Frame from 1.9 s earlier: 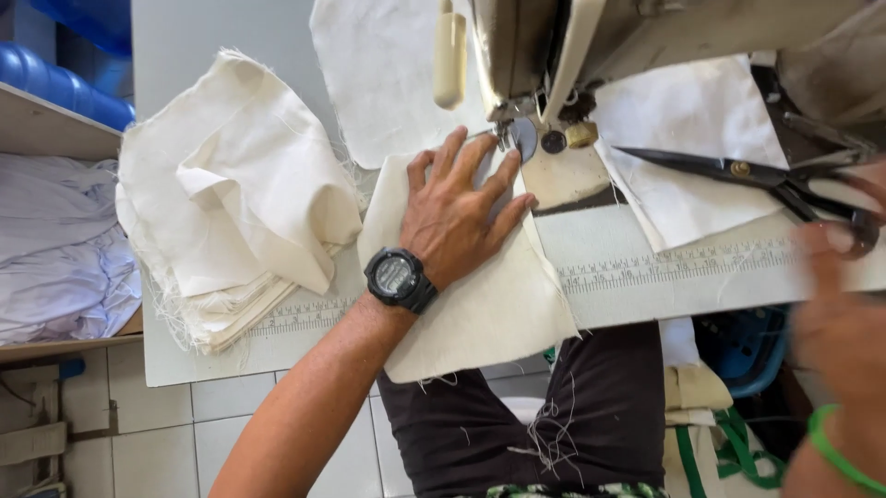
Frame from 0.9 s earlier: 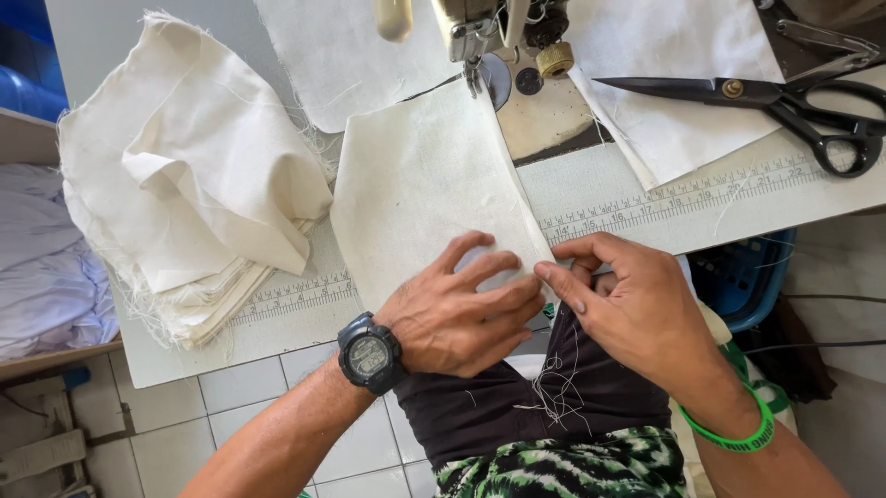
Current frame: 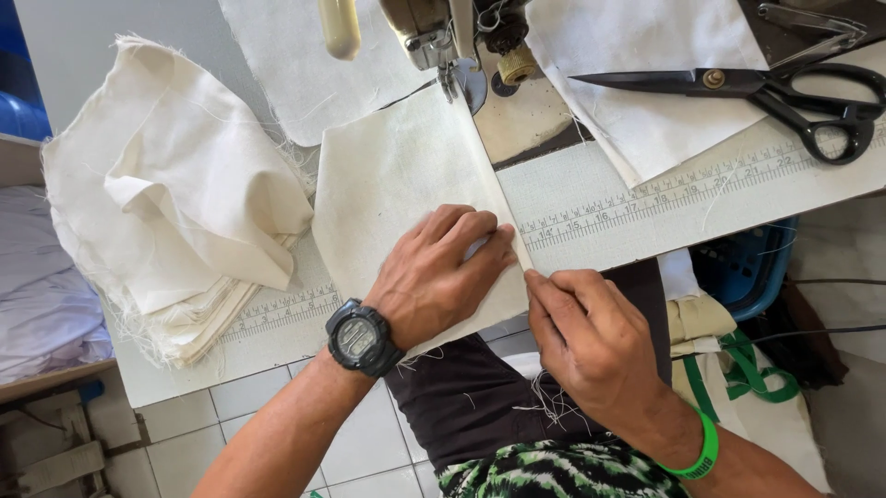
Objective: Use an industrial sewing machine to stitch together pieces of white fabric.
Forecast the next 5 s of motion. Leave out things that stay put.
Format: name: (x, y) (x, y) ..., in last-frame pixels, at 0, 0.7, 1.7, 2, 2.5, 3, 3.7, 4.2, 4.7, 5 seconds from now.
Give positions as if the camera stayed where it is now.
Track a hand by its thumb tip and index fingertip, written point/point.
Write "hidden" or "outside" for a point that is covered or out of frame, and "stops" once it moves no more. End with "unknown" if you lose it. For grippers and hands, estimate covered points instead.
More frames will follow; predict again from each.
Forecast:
white fabric piece: (415, 214) (411, 212) (409, 194) (402, 169) (382, 125) (374, 78) (388, 89) (391, 94) (375, 75) (360, 53)
left hand: (507, 249)/(503, 232) (499, 266)/(507, 239) (489, 246)/(502, 215) (479, 221)/(492, 191) (463, 179)/(476, 154) (456, 151)/(473, 130) (465, 178)/(489, 156) (467, 198)/(494, 160) (453, 181)/(481, 140) (445, 167)/(466, 126)
right hand: (532, 286)/(531, 271) (514, 342)/(513, 285) (496, 322)/(505, 258) (484, 304)/(498, 234) (469, 265)/(483, 192) (472, 242)/(480, 167) (523, 181)/(495, 154) (510, 177)/(497, 153) (502, 164)/(484, 131) (493, 154)/(476, 118)

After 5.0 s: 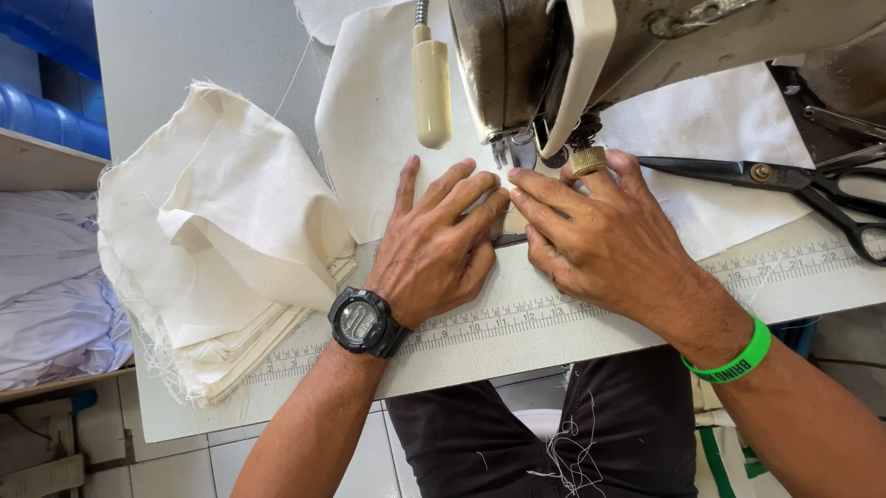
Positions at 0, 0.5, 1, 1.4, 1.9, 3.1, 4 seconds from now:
white fabric piece: (406, 113) (397, 99) (366, 103) stops
white fabric piece: (253, 208) (253, 208) (253, 208) (211, 207) (135, 459) (439, 332) (444, 338)
left hand: (482, 231)/(506, 195) (498, 230)/(492, 176) (451, 186)/(456, 159) (155, 217)/(157, 209) (129, 323)/(141, 304) (475, 386)/(469, 357) (446, 213)/(458, 219)
right hand: (530, 224)/(516, 188) (525, 222)/(521, 177) (537, 198)/(537, 172) (499, 205)/(497, 178) (502, 282)/(495, 231) (491, 256)/(458, 205) (502, 317)/(520, 291)

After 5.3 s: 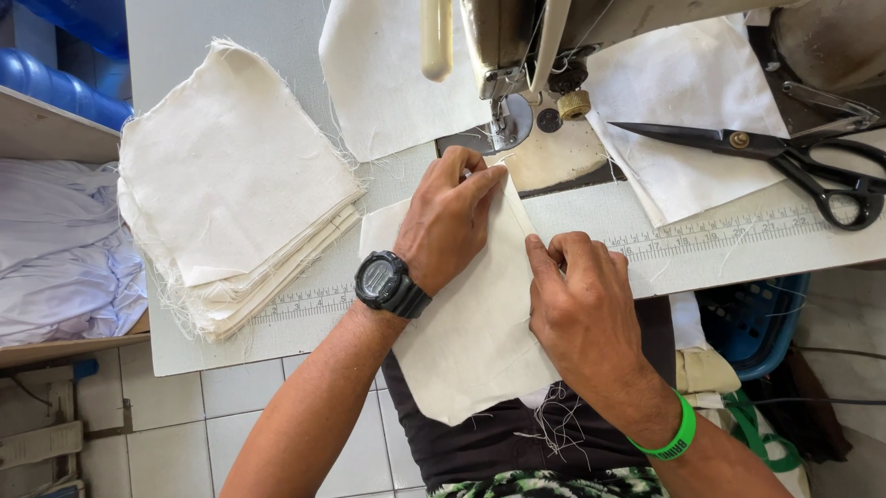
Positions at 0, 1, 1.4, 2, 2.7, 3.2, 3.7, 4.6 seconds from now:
white fabric piece: (464, 297) (454, 284) (449, 283) (454, 269) (457, 267) (455, 253) (455, 247) (446, 233)
left hand: (489, 182)/(503, 173) (519, 211)/(501, 190) (521, 214)/(500, 194) (519, 188)/(503, 170) (519, 184)/(504, 165) (524, 184)/(502, 159) (520, 184)/(501, 153) (530, 289)/(530, 286)
right hand: (545, 267)/(530, 237) (543, 233)/(525, 194) (540, 182)/(511, 165) (552, 177)/(511, 143) (551, 174)/(517, 134) unknown

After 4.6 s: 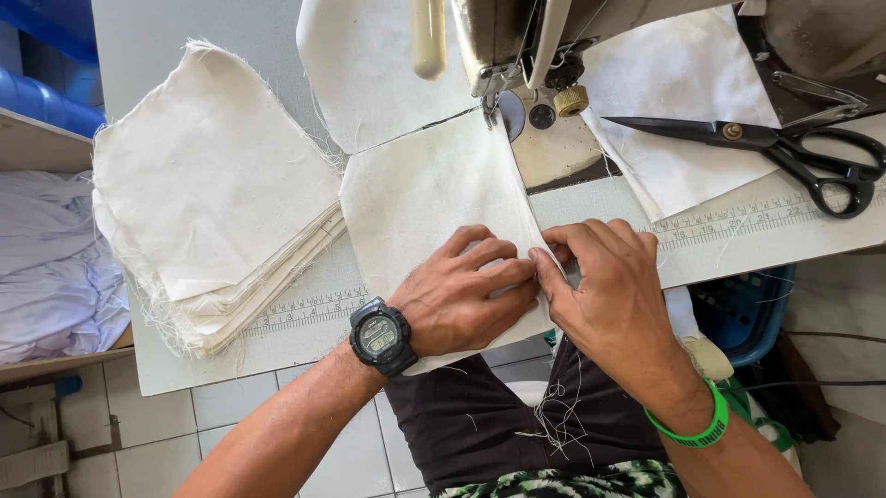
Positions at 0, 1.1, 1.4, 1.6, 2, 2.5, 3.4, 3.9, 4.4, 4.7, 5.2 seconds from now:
left hand: (531, 289)/(531, 286) (536, 305)/(540, 282) (543, 325)/(548, 293) (545, 342)/(557, 308) (510, 278)/(524, 270) (520, 304)/(539, 293) (534, 310)/(546, 295) (531, 275)/(520, 268) (524, 256)/(538, 225) stops
right hand: (535, 258)/(545, 251) (559, 273)/(564, 249) (561, 267)/(564, 249) (566, 264)/(565, 250) (559, 331)/(559, 298) (556, 353)/(549, 302) (570, 272)/(573, 251) (552, 262)/(558, 266) (546, 268)/(543, 256) (544, 278)/(535, 259) (539, 335)/(551, 295)

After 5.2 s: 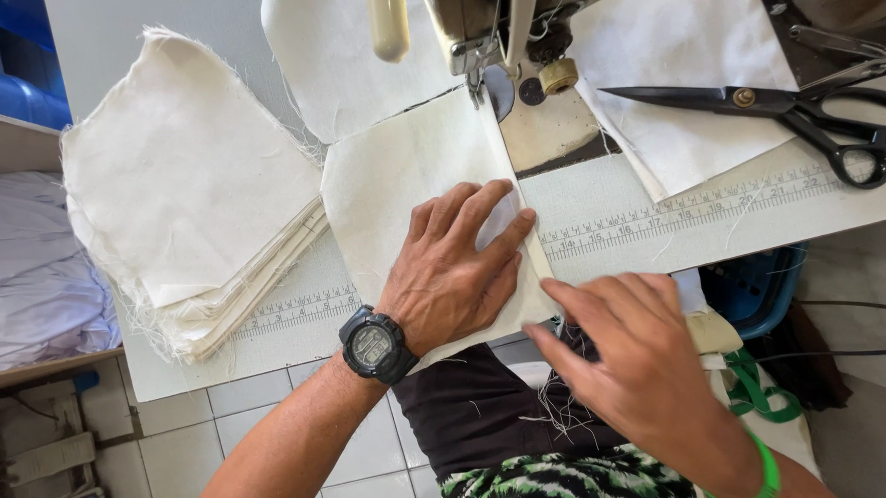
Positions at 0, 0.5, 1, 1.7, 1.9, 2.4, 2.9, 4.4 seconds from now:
white fabric piece: (433, 221) (434, 221) (434, 219) (436, 217) (441, 220) (439, 224) (440, 228) (443, 236)
left hand: (514, 254)/(528, 216) (514, 249)/(527, 214) (518, 254)/(535, 219) (523, 260)/(532, 232) (531, 272)/(534, 240) (512, 234)/(525, 193) (511, 228)/(513, 177) (527, 210)/(519, 217)
right hand: (535, 330)/(545, 288) (556, 337)/(583, 297) (560, 310)/(564, 294) (562, 290)/(570, 271) (544, 242)/(530, 223) (535, 246)/(528, 230) (533, 249)/(527, 237) (540, 268)/(547, 241)

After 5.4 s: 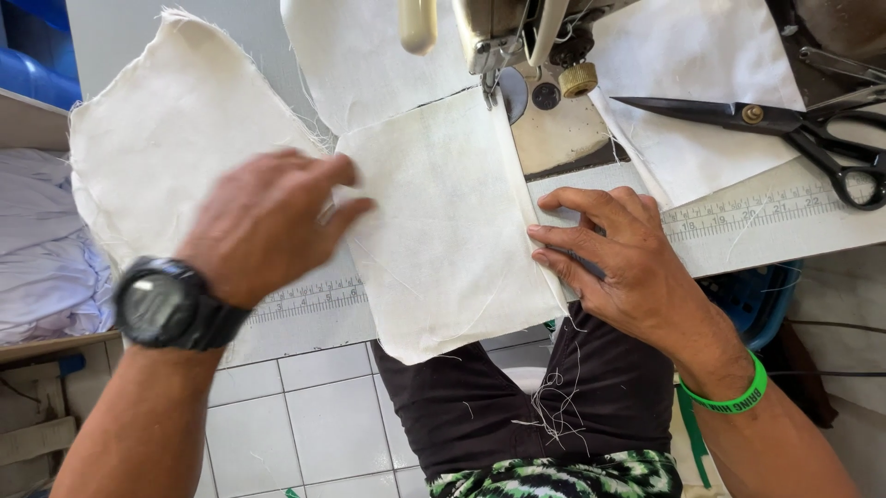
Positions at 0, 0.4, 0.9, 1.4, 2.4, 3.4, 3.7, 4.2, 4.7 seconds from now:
white fabric piece: (446, 224) (441, 230) (441, 221) (441, 222) (427, 196) (423, 173) stops
left hand: (349, 214)/(339, 199) (494, 203)/(485, 161) (514, 216)/(511, 167) (512, 209)/(511, 171) (488, 183)/(498, 146) (500, 204)/(503, 196) (501, 207)/(509, 200) (501, 219)/(510, 213) (519, 226)/(512, 232)
right hand: (539, 257)/(531, 240) (534, 262)/(527, 242) (536, 255)/(522, 230) (533, 252)/(529, 232) (516, 224)/(510, 203) (530, 260)/(538, 253) (534, 256)/(536, 257) (535, 264)/(535, 256) (536, 264)/(540, 258)

